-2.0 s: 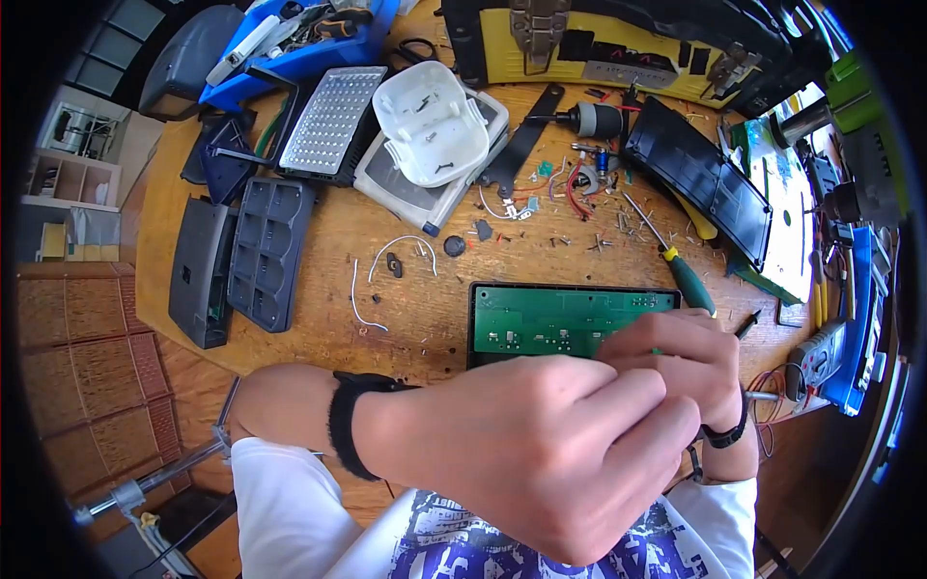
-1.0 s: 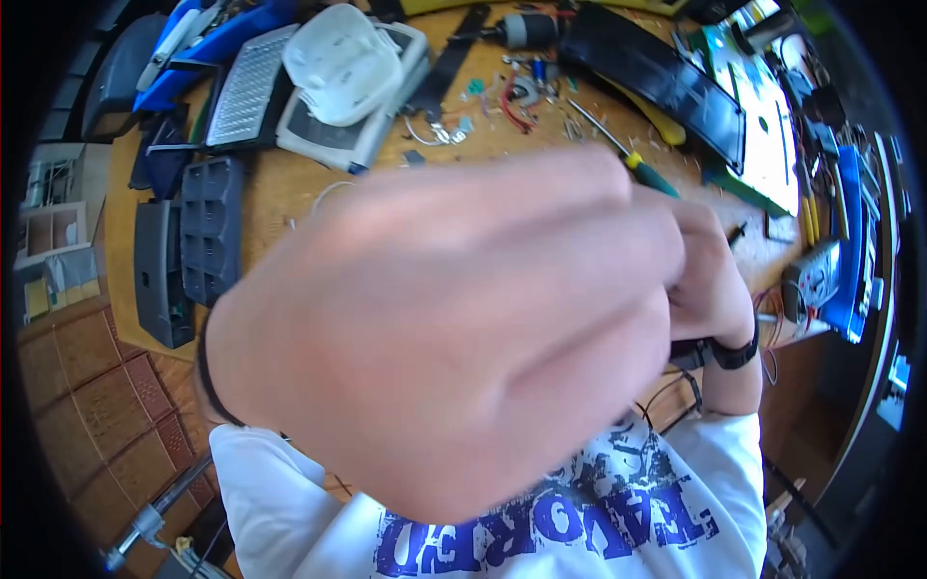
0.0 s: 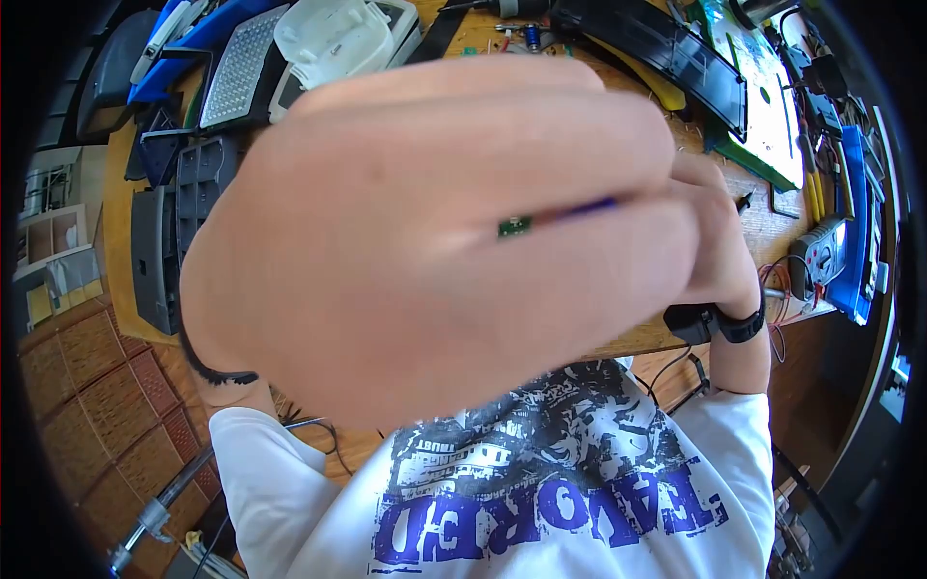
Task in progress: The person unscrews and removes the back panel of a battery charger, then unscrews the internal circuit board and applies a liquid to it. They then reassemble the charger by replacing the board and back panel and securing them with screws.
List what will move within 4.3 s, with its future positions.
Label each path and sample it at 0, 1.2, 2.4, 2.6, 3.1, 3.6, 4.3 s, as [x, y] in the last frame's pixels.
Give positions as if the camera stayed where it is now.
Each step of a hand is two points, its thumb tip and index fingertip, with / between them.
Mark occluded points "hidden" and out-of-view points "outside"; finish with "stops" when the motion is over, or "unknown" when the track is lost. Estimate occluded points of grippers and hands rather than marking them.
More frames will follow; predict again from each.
purple screwdriver with orange collar: [579, 210] hidden hidden hidden hidden hidden [525, 121]
left hand: [604, 291]/[626, 201] [570, 295]/[574, 206] [582, 272]/[603, 192] [576, 288]/[598, 199] [596, 293]/[601, 209] [538, 273]/[507, 187] [425, 148]/[371, 91]
right hand: [579, 264]/[572, 207] [571, 253]/[584, 208] [578, 250]/[578, 211] [565, 255]/[560, 221] [558, 248]/[558, 217] [560, 256]/[567, 223] [556, 246]/[570, 230]

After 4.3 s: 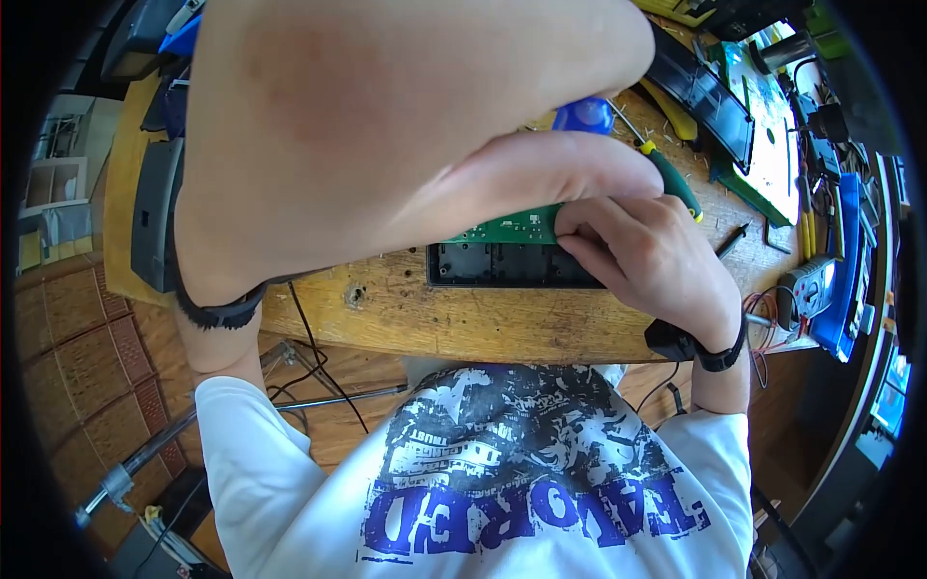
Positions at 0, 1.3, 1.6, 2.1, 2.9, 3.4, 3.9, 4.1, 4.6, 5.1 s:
purple screwdriver with orange collar: [584, 119] [424, 70] [633, 102] [673, 145] [651, 168] [642, 169] [644, 168] [651, 168] [650, 177] [647, 177]
white hinged plastic screw box: [354, 9] [354, 9] [354, 9] [354, 9] [375, 33] [381, 37] [383, 52] stops
left hand: [495, 125]/[454, 67] [410, 56]/[406, 35] [236, 17]/outside [341, 46]/[330, 24] [402, 127]/outside [401, 99]/outside [383, 20]/[387, 6] [393, 24]/[398, 16] [389, 27]/[397, 20] [387, 25]/[382, 22]
right hand: [571, 246]/[587, 232] [504, 111]/[516, 69] [585, 100]/[578, 62] [667, 149]/[661, 123] [638, 178]/[642, 151] [624, 183]/[629, 154] [629, 181]/[635, 154] [638, 183]/[643, 155] [634, 192]/[643, 164] [630, 191]/[639, 164]

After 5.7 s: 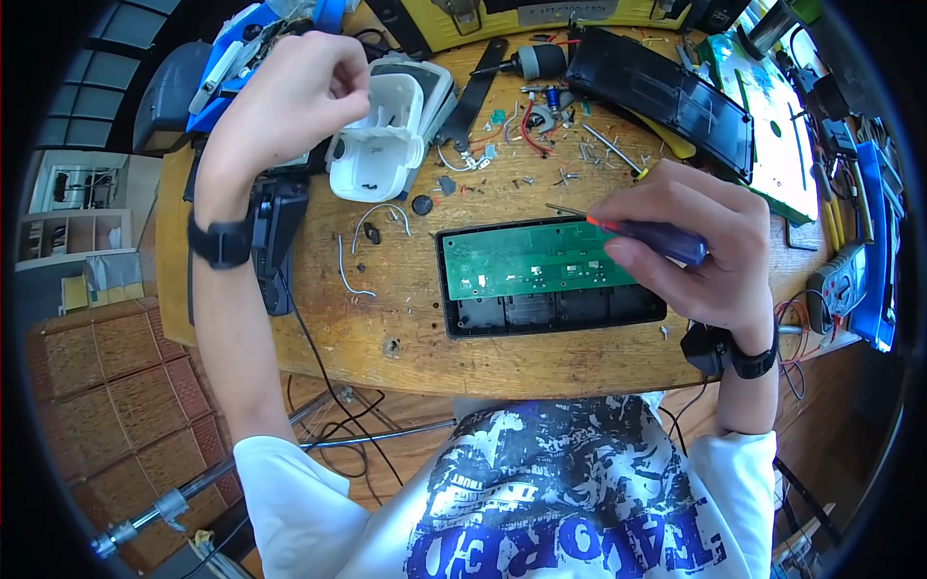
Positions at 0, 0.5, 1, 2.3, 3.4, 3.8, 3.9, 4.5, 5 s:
purple screwdriver with orange collar: [621, 227] [623, 229] [624, 231] [620, 236] [510, 242] [507, 242] [504, 244] [496, 254] [493, 249]
small dark screw: hidden [475, 293] [481, 296] hidden [486, 272] [486, 272] [486, 272] hidden hidden
left hand: [358, 104]/[351, 99] [450, 299]/[459, 287] [463, 299]/[466, 289] [465, 319]/[457, 261] [496, 318]/[497, 180] [496, 316]/[495, 180] [495, 318]/[496, 180] [440, 267]/[448, 189] [443, 297]/[448, 292]
right hand: [608, 243]/[613, 218] [605, 245]/[607, 213] [607, 243]/[608, 214] [601, 257]/[607, 213] [500, 241]/[521, 132] [498, 238]/[512, 137] [493, 243]/[510, 137] [499, 277]/[481, 148] [501, 317]/[492, 234]

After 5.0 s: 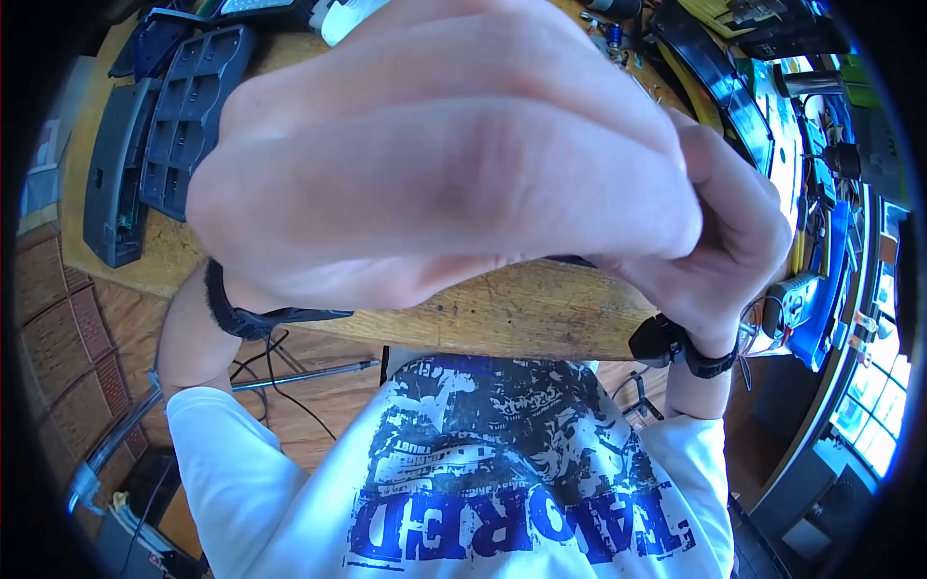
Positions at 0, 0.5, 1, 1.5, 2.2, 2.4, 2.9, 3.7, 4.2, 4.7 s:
purple screwdriver with orange collar: [632, 156] [641, 147] [605, 155] [642, 143] [649, 146] [657, 138] [662, 159] [660, 176] [649, 187] [633, 154]
left hand: [566, 201]/[590, 195] [654, 184]/[697, 150] [648, 188]/[711, 114] [651, 211]/[745, 149] [643, 272]/[758, 212] [638, 300]/[762, 200] [646, 292]/[761, 173] [641, 259]/[731, 114] [650, 265]/[730, 114] [643, 273]/[714, 111]
right hand: [561, 252]/[609, 138] [591, 211]/[607, 115] [586, 197]/[598, 120] [583, 199]/[597, 111] [601, 204]/[619, 105] [595, 208]/[622, 96] [597, 212]/[634, 124] [598, 205]/[628, 96] [578, 188]/[623, 126] [560, 189]/[602, 140]

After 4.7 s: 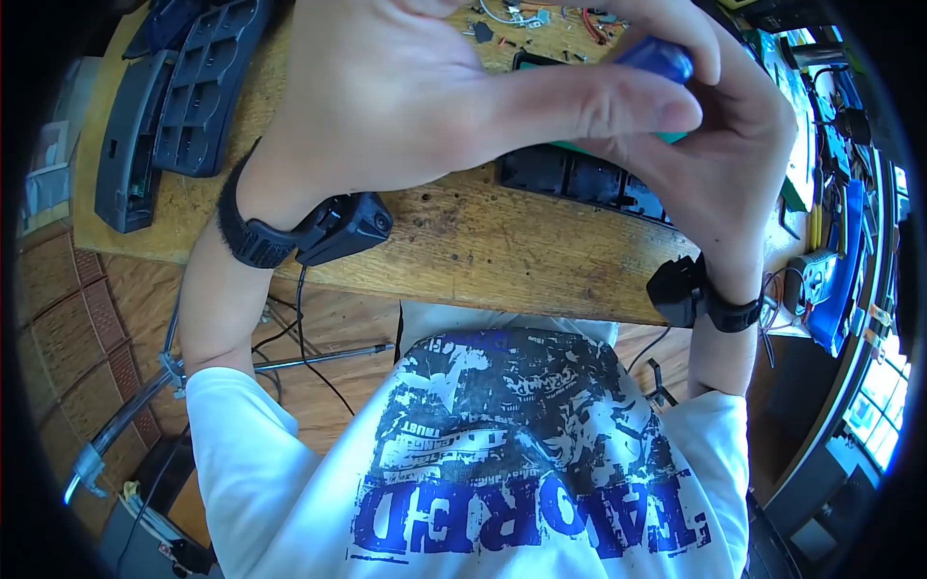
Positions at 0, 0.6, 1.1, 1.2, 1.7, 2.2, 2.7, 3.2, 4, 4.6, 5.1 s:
purple screwdriver with orange collar: [645, 62] [611, 68] [632, 58] [667, 29] [619, 103] [618, 94] [725, 109] [730, 132] [716, 135] stops
left hand: [671, 155]/[709, 6] [613, 138]/outside [649, 129]/outside [667, 115]/outside [648, 50]/outside outside [442, 65]/[442, 44] [443, 78]/[444, 61] [525, 127]/[534, 74] [534, 127]/[551, 83] [525, 124]/[549, 78]
right hand: [576, 112]/[615, 69] [575, 138]/[592, 67] [588, 99]/[604, 32] [575, 94]/outside [620, 107]/[631, 50] [608, 107]/[643, 60] [741, 84]/[747, 96] [743, 116]/[750, 121] [750, 158]/[730, 122] [737, 153]/[727, 117] [733, 157]/[730, 116]

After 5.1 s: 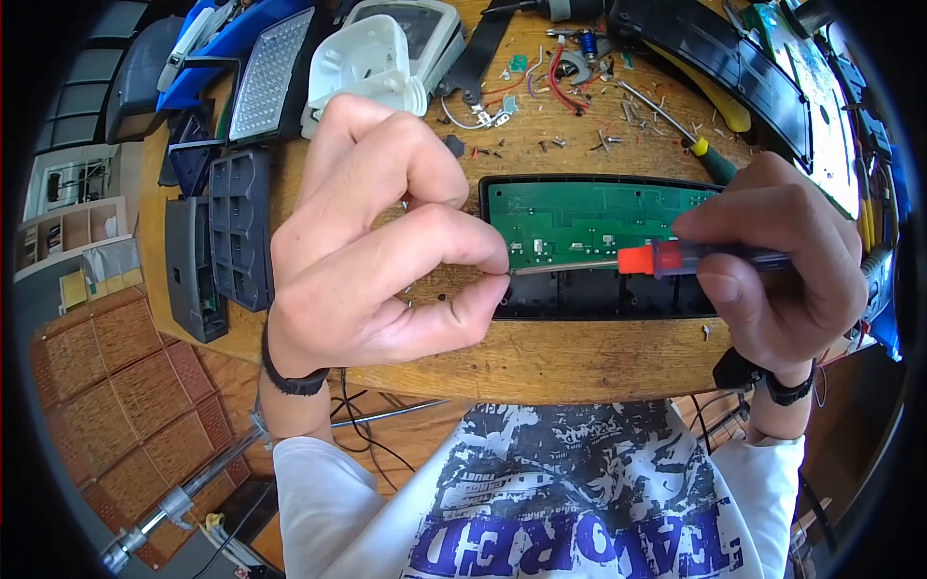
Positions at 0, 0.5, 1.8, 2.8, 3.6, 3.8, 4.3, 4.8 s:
purple screwdriver with orange collar: [662, 258] [665, 261] [741, 196] [758, 192] [799, 178] [804, 199] [791, 228] [789, 228]
small metal screw: hidden hidden hidden hidden [627, 198] [637, 223] stops
left hand: [477, 280]/[475, 248] [478, 281]/[476, 248] [452, 162]/[453, 150] [500, 145]/[506, 127] [590, 200]/[615, 176] [615, 238]/[642, 146] [621, 242]/[626, 144] [618, 248]/[612, 150]
right hand: [672, 308]/[698, 215] [676, 313]/[703, 220] [753, 181]/[765, 175] [772, 176]/[782, 172] [820, 166]/[826, 156] [831, 184]/[834, 173] [820, 229]/[829, 200] [813, 230]/[827, 199]

